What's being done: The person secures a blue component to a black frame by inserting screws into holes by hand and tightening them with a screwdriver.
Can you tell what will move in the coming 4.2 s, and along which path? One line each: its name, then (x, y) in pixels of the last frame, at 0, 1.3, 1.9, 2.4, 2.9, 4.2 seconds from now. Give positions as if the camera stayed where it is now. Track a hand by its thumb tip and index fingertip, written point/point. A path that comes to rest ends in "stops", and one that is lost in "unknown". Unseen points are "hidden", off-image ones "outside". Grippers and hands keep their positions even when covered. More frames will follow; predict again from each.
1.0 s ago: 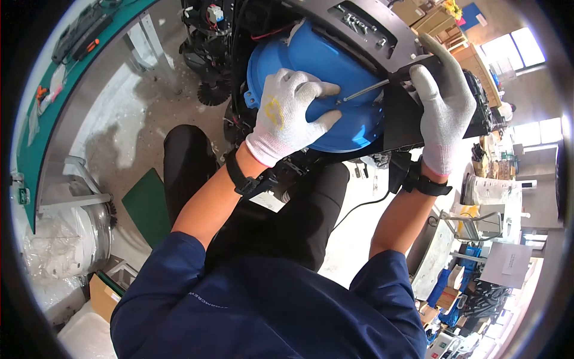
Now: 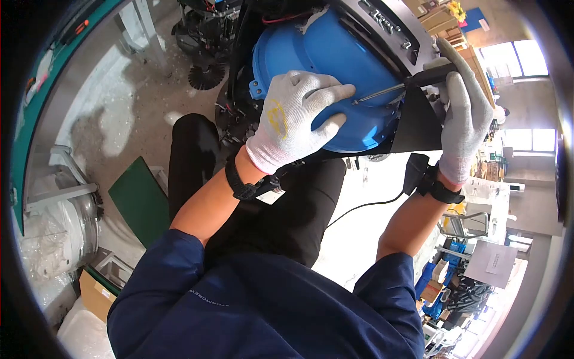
black-handled screwdriver: (411, 83) (408, 80) (403, 74) (406, 80) (402, 74) (401, 74)
left hand: (336, 115)/(347, 94) (278, 173)/(273, 168) stops
right hand: (447, 75)/(442, 47) (436, 58)/(432, 51) (450, 60)/(439, 22) (426, 60)/(432, 29) (425, 50)/(430, 21) (437, 56)/(435, 26)

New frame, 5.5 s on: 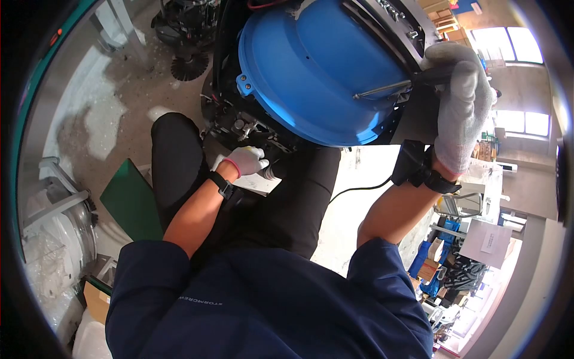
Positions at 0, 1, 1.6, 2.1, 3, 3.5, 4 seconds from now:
right hand: (461, 57)/(432, 47) (473, 58)/(434, 44) (461, 58)/(442, 48) (476, 65)/(439, 29) (458, 59)/(442, 24) (443, 45)/(445, 21) (439, 56)/(447, 27)

